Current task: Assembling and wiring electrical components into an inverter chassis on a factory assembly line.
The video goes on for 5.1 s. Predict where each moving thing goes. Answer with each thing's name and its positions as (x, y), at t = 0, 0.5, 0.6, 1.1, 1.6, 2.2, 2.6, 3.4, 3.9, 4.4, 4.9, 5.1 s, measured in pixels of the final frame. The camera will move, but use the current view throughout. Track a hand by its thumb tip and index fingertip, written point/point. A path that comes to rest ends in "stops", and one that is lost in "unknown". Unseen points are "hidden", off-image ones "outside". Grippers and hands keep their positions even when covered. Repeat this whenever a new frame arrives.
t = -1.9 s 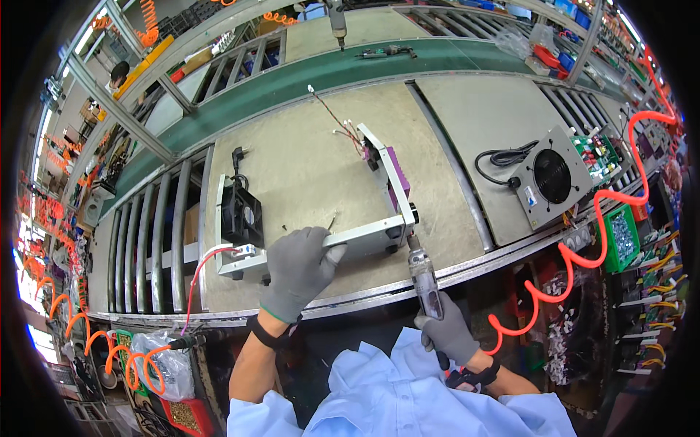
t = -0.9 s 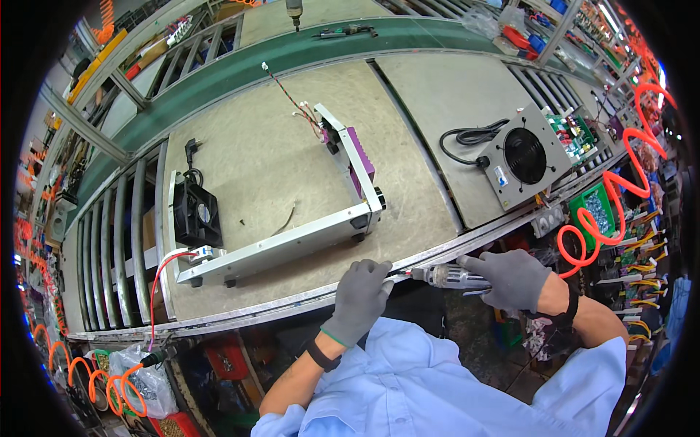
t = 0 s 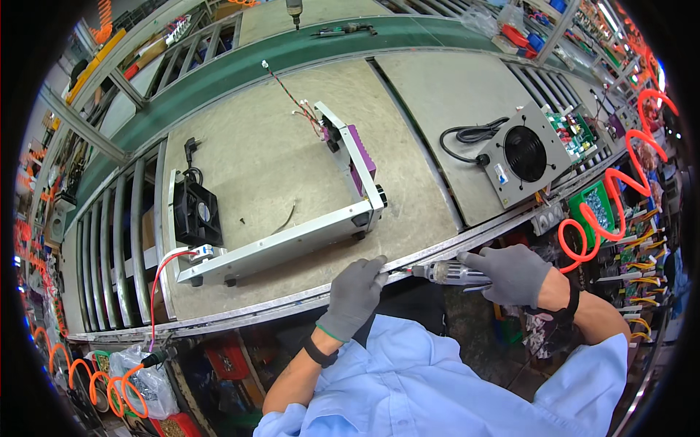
open metal inverter chassis with fan and purple panel: (287, 240) (287, 240) (287, 240) (287, 240) (287, 240) (287, 240) (287, 240) (287, 240) (290, 233) (289, 231) (300, 233) (298, 237)
silver pneumatic screwdriver with red-orange hose: (454, 273) (455, 274) (452, 273) (453, 272) (450, 273) (456, 272) (436, 292) (403, 302) (400, 289) (395, 286) (389, 284) (389, 284)
left hand: (385, 274)/(384, 261) (382, 269)/(381, 267) (375, 270)/(373, 267) (396, 279)/(395, 266) (354, 262)/(361, 261) (391, 275)/(391, 263) (366, 249)/(374, 253) (366, 252)/(368, 258) (349, 225)/(337, 208) (342, 231)/(344, 222) (344, 231)/(341, 225) (341, 230)/(337, 224)
right hand: (492, 288)/(466, 255) (495, 289)/(470, 258) (492, 283)/(468, 259) (494, 284)/(469, 258) (489, 282)/(464, 257) (494, 291)/(473, 255) (448, 324)/(445, 280) (401, 341)/(402, 306) (393, 324)/(396, 291) (386, 317)/(394, 287) stops

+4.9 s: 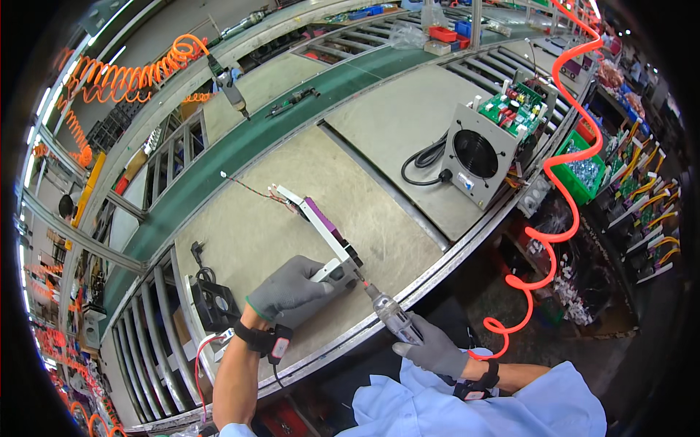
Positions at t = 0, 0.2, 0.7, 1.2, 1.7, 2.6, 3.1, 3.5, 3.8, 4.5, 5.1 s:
open metal inverter chassis with fan and purple panel: (295, 302) (293, 305) (323, 293) (323, 293) (323, 293) (323, 293) (283, 311) (332, 264) (345, 274) (449, 306) (449, 306)
silver pneumatic screwdriver with red-orange hose: (396, 319) (395, 319) (409, 329) (405, 335) (402, 338) (403, 314) (398, 318) (387, 314) (385, 313) (396, 324) (405, 332)
left hand: (334, 288)/(333, 283) (332, 289)/(331, 283) (303, 286)/(307, 267) (345, 285)/(354, 289) (348, 287)/(356, 300) (310, 264)/(305, 257) (345, 273)/(322, 258) (323, 262)/(320, 259) (324, 264)/(320, 261) (336, 288)/(345, 290) (361, 300)/(365, 308)
right hand: (396, 347)/(398, 318) (395, 349)/(398, 318) (409, 355)/(412, 318) (408, 368)/(410, 325) (410, 374)/(408, 335) (408, 352)/(405, 318) (396, 348)/(397, 304) (385, 345)/(385, 312) (384, 347)/(385, 311) (400, 373)/(398, 328) (404, 359)/(402, 329)

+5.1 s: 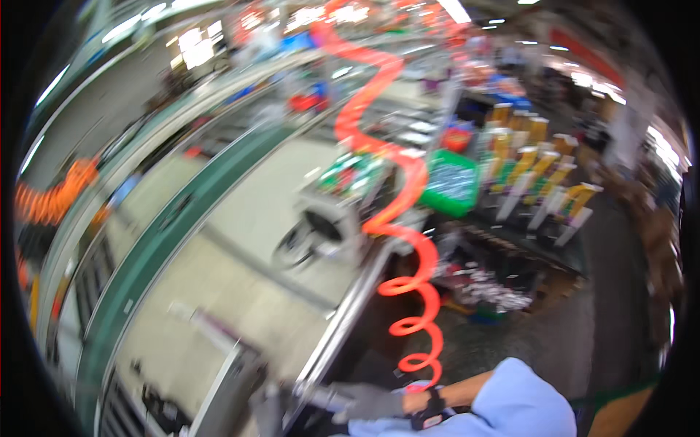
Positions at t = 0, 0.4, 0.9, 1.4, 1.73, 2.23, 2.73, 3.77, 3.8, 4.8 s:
open metal inverter chassis with fan and purple panel: (221, 395) (187, 404) (231, 359) (235, 352) (237, 351) (236, 355) (201, 397) (227, 395) (228, 396) (234, 394)
silver pneumatic screwdriver with red-orange hose: (326, 398) (319, 385) (321, 390) (322, 385) (319, 384) (357, 381) hidden hidden hidden hidden
inverter unit with fan grille and green circuit board: (339, 202) (339, 202) (339, 202) (339, 202) (339, 202) (339, 202) (339, 202) (339, 205) (338, 203) (382, 134)
flat grey pallet board: (282, 219) (282, 219) (282, 219) (282, 219) (282, 219) (282, 219) (282, 219) (286, 225) (285, 223) (324, 153)
left hand: (275, 383)/(285, 388) (231, 364)/(224, 362) (241, 372)/(236, 380) (249, 361)/(240, 373) (247, 360)/(239, 373) (231, 394)/(213, 382) (230, 406)/(223, 406) (254, 416)/(239, 413) (254, 419)/(238, 415) (198, 394)/(194, 390)
right hand: (334, 421)/(324, 395) (328, 408)/(325, 391) (327, 415)/(319, 389) (329, 409)/(322, 384) (325, 407)/(317, 377) (387, 388)/(363, 373) (424, 276)/(435, 256) (339, 239)/(331, 219) (337, 232)/(330, 213) (313, 353)/(303, 345)

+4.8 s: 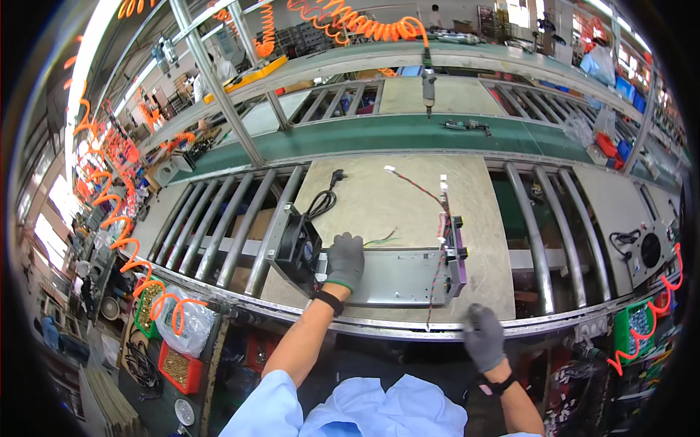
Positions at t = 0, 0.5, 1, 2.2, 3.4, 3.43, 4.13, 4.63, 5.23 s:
open metal inverter chassis with fan and purple panel: (377, 275) (371, 277) (400, 274) stops
circuit board with four blue capacitors: hidden outside outside outside (408, 270) (409, 270) (407, 271) (407, 273) (402, 271)
left hand: (355, 246)/(356, 241) (341, 286)/(351, 272) (354, 263)/(355, 257) (182, 436)/outside (405, 267)/(390, 258) (406, 267)/(391, 257) (404, 267)/(392, 257) (405, 264)/(390, 255) (410, 274)/(388, 252)
right hand: (468, 322)/(472, 310) (432, 329)/(433, 318) (434, 325)/(433, 316) (436, 305)/(440, 287) (437, 312)/(441, 304) (437, 312)/(441, 304) (434, 315)/(435, 305) (428, 310)/(429, 288) (429, 316)/(426, 289)

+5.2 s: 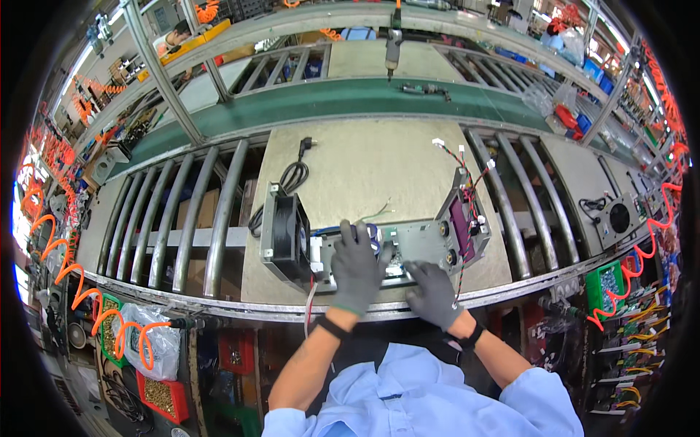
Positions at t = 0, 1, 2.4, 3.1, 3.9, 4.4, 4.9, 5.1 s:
grey pneumatic screwdriver with green coupling and orange hose: (393, 51) (395, 48) (404, 276) (441, 266) (453, 285) (458, 287) (431, 285) (429, 281)
small round dish of screws: (182, 434) hidden outside (271, 378) (395, 315) stops
left hand: (387, 251)/(361, 230) (368, 313)/(360, 298) (188, 434)/outside (287, 382)/(247, 372) (407, 330)/(392, 305) stops
right hand: (412, 293)/(407, 265) (394, 53)/(413, 53) (390, 295)/(388, 269) (415, 270)/(420, 258) (423, 285)/(431, 268) (419, 291)/(434, 269) (397, 292)/(403, 272) (396, 290)/(399, 273)

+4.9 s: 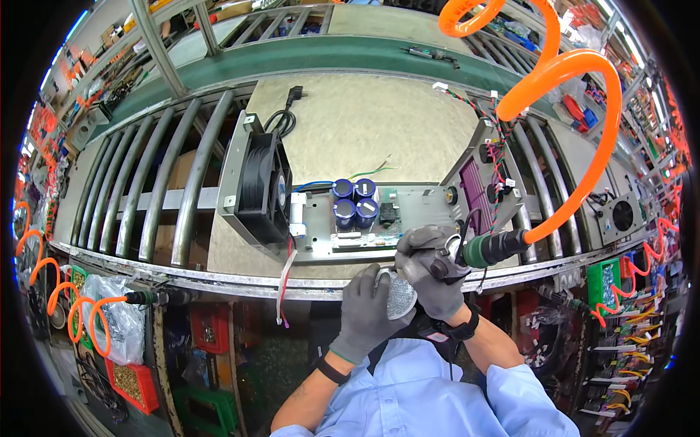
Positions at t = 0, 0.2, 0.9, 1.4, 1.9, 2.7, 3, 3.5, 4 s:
grey pneumatic screwdriver with green coupling and orange hose: (446, 260) (444, 255) (469, 214) (469, 223) (432, 251) (384, 205) (354, 201) (433, 243) (433, 246)
right hand: (401, 266)/(411, 242) (400, 264)/(405, 242) (419, 214)/(431, 193) (416, 224)/(425, 206) (396, 259)/(403, 231) (336, 214)/(343, 186) (320, 217)/(319, 194) (380, 252)/(387, 222) (396, 258)/(401, 230)

